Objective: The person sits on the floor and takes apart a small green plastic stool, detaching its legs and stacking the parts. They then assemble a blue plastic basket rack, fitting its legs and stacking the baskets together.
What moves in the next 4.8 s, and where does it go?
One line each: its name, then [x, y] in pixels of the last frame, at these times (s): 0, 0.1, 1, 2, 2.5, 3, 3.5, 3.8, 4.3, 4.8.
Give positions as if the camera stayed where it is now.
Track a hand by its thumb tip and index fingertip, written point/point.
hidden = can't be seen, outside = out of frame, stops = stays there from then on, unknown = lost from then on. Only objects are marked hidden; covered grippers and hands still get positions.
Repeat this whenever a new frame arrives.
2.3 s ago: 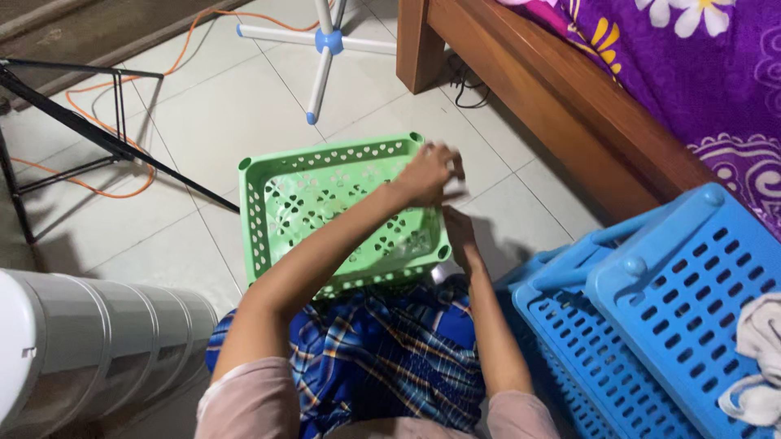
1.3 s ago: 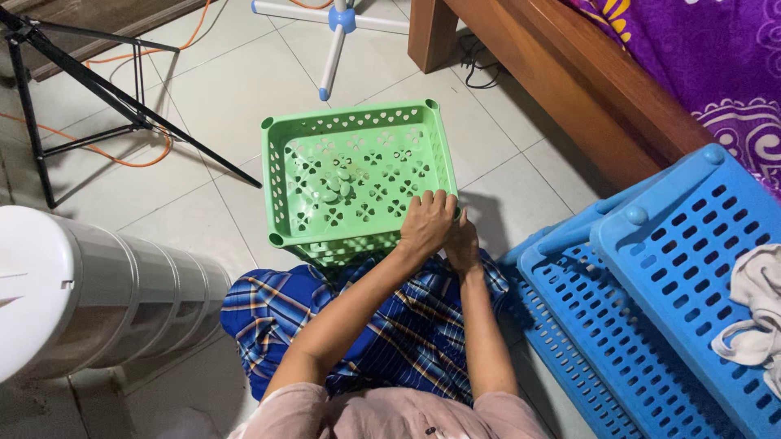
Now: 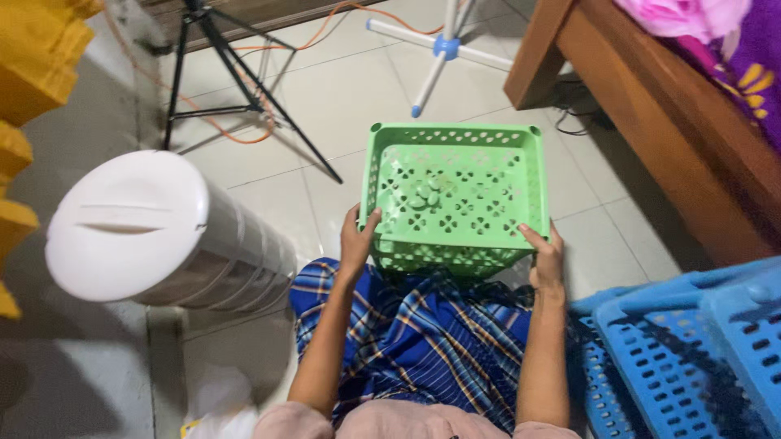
green perforated tray with small caps: [455, 185] [449, 183] [367, 122] [323, 94] [306, 91] [355, 144] [382, 182] [396, 176] [412, 156] [406, 157]
green perforated tray: [445, 257] [445, 257] [445, 257] [383, 196] [447, 205] [500, 212] [515, 218] stops
green rack base with legs: hidden hidden hidden [396, 249] [387, 236] [431, 237] [444, 241] [443, 240] stops
green tube leg: hidden hidden hidden [346, 239] [415, 260] [469, 273] [488, 282] [486, 286] [483, 292] [475, 284]
green tube leg: hidden hidden hidden hidden [382, 168] [440, 170] [458, 175] [457, 176] [456, 180] [450, 178]
green tube leg: hidden hidden [474, 202] [484, 203] [552, 214] [612, 237] [631, 247] [633, 250] [636, 257] [627, 255]
green tube leg: hidden hidden hidden [452, 125] [510, 133] [576, 149] [595, 158] [595, 158] [595, 163] [589, 162]
left hand: [375, 212]/[371, 207] [369, 213]/[368, 207] [315, 198]/[304, 186] [289, 178]/[282, 170] [285, 167]/[274, 159] [338, 197]/[320, 189] [367, 221]/[346, 213] [386, 212]/[366, 207] [382, 173]/[377, 166] [398, 213]/[397, 196]
right hand: [522, 228]/[525, 210] [516, 223]/[519, 204] [454, 127]/[448, 116] [476, 205]/[484, 189] [542, 209]/[545, 207] [605, 231]/[607, 226] [623, 241]/[623, 236] [622, 244]/[626, 238] [625, 248]/[626, 244] [617, 241]/[619, 240]

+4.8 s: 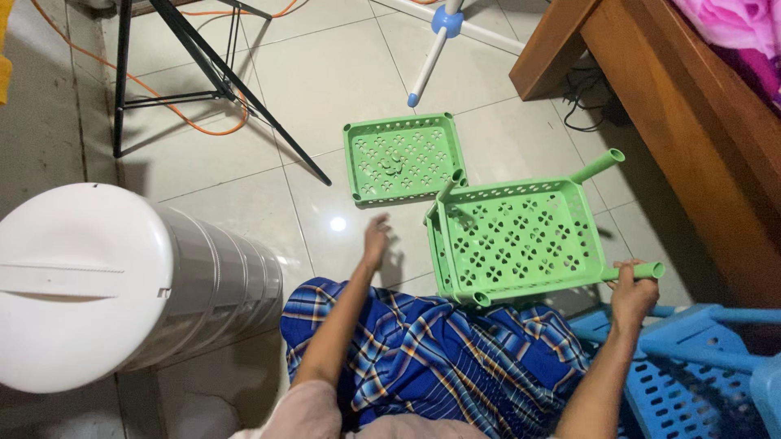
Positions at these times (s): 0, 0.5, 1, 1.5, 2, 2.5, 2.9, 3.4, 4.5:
green tube leg: [472, 298] [455, 284] [454, 267] [454, 265] [453, 262] [456, 265] [465, 218] [412, 198] [361, 166]
green tube leg: [449, 187] [444, 183] [447, 168] stops
left hand: [390, 223]/[390, 203] [450, 303]/[446, 261] [447, 285]/[450, 266] [448, 285]/[449, 270] [447, 283]/[450, 262] [449, 284]/[450, 262] [456, 287]/[458, 264] [454, 287]/[450, 269] [454, 286]/[441, 254]
right hand: [625, 260]/[627, 257] [540, 284]/[557, 269] [433, 261]/[438, 276] [433, 260]/[439, 275] [437, 252]/[438, 268] [439, 253]/[439, 266] [454, 214]/[452, 216] [392, 196]/[397, 187] [373, 199]/[369, 185]

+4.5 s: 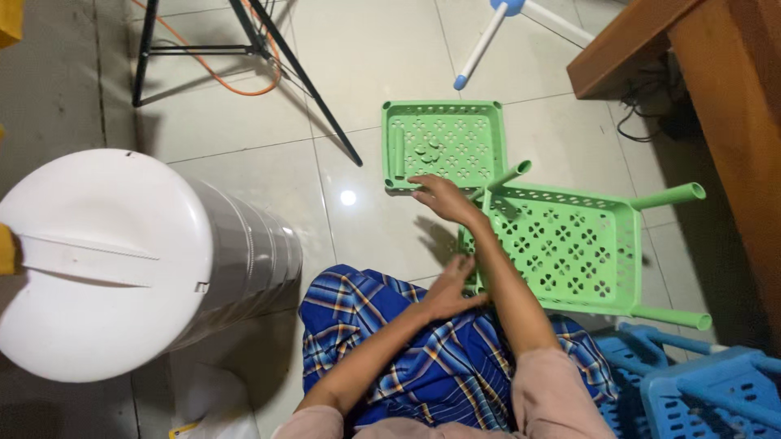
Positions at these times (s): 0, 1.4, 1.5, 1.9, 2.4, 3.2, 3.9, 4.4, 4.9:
green perforated tray: [559, 250] [560, 251] [560, 253] [560, 251] [558, 250] [552, 256] [501, 257] [465, 243] [467, 244]
green tube leg: [508, 176] [521, 169] [538, 149] [463, 136] [417, 147] stops
green tube leg: [674, 317] [674, 317] [674, 317] [674, 317] [674, 317] [674, 317] [598, 325] [556, 324] [600, 321]
green tube leg: [668, 196] [668, 196] [668, 196] [668, 196] [668, 196] [668, 196] [614, 218] [585, 221] [585, 221]
left hand: [483, 294]/[473, 259] [489, 199]/[485, 177] [490, 198]/[487, 178] [490, 200]/[488, 184] [495, 194]/[494, 173] [492, 202]/[488, 176] [426, 253]/[419, 216] [513, 319]/[529, 288] [518, 324]/[536, 288]
right hand: [413, 194]/[409, 178] [499, 159]/[508, 170] [513, 145]/[521, 158] [453, 128]/[463, 122] [403, 143]/[406, 128] [573, 205]/[573, 195] [573, 327]/[582, 301] [525, 320]/[535, 331] [568, 306]/[578, 324]

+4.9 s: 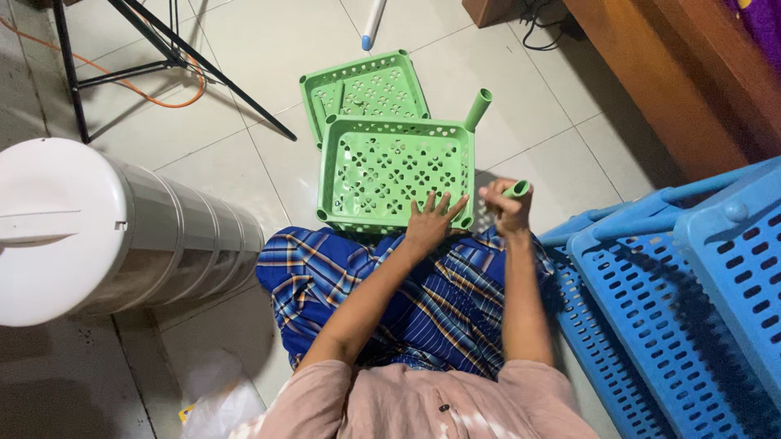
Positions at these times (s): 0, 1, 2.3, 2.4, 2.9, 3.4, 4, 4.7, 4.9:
green perforated tray: [398, 173] [405, 183] [404, 187] [405, 187] [402, 191] [403, 190] [411, 190] [415, 180] [429, 170]
green tube leg: [510, 193] [343, 94] [337, 103] stops
green tube leg: [477, 110] [477, 110] [477, 110] [477, 110] [477, 114] [495, 73] [350, 108] [344, 97] [344, 97]
left hand: [464, 234]/[469, 195] [342, 176]/[327, 157] [415, 161]/[403, 133] [450, 162]/[438, 129] [481, 177]/[458, 131] [469, 175]/[454, 133] [344, 185]/[331, 167] [349, 176]/[343, 165] [361, 164]/[362, 161]
right hand: [481, 189]/[495, 203] [333, 96]/[328, 81] [506, 106]/[517, 87] [489, 117]/[502, 95] [475, 113]/[478, 100] [488, 76]/[496, 58] [340, 109]/[336, 95] [356, 108]/[351, 98] [379, 140]/[376, 132]

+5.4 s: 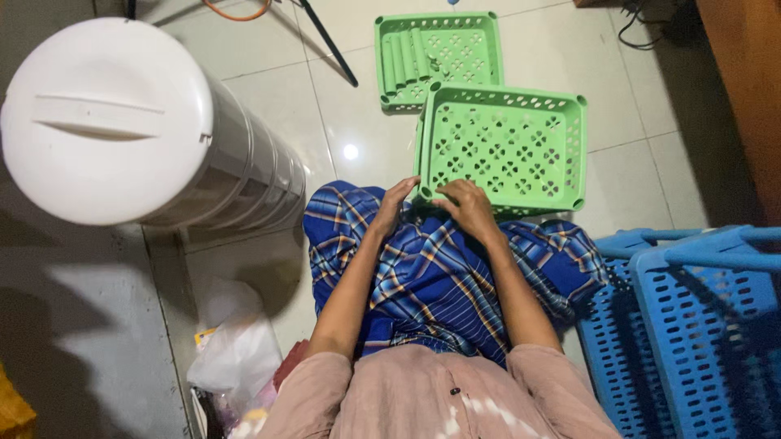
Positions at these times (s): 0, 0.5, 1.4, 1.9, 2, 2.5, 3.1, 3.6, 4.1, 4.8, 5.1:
green perforated tray: [503, 149] [538, 135] [573, 145] [532, 169] [530, 169] [526, 179] [527, 187] [528, 189] [529, 189] [535, 193] [536, 193]
left hand: [413, 177]/[427, 171] [462, 168]/[465, 161] [502, 184]/[487, 179] [455, 118]/[454, 93] [454, 116]/[456, 96] [453, 115]/[462, 124] [453, 132]/[458, 136] [457, 126]/[461, 143] [449, 147]/[458, 146] [457, 154]/[457, 156] [460, 154]/[455, 156]
right hand: [436, 203]/[440, 190] [478, 177]/[481, 169] [521, 191]/[525, 179] [472, 222]/[472, 211] [466, 224]/[466, 213] [450, 160]/[465, 156] [445, 160]/[458, 140] [447, 160]/[457, 145] [448, 169]/[459, 152] [461, 172]/[467, 159] [464, 172]/[471, 159]

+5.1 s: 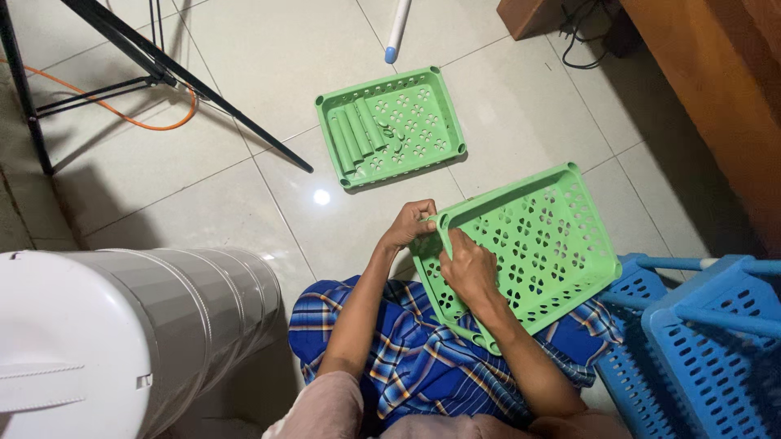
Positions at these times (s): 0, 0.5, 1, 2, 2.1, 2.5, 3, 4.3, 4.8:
green perforated tray: [525, 254] [508, 246] [481, 233] [449, 229] [448, 226] [445, 236] [444, 249] [447, 244] [425, 165]
left hand: [435, 225]/[430, 222] [415, 187]/[417, 208] [384, 148]/[383, 153] [512, 268]/[511, 250] [513, 265]/[508, 252] [506, 278]/[505, 267] [506, 311]/[495, 298] [516, 177]/[462, 177] [346, 81]/[361, 122]
right hand: [446, 250]/[450, 235] [417, 243]/[429, 226] [583, 217]/[579, 215] [550, 252]/[542, 239] [548, 247]/[542, 239] [551, 235]/[538, 229] [517, 156]/[495, 167] [524, 157]/[520, 172] [532, 169]/[529, 156]

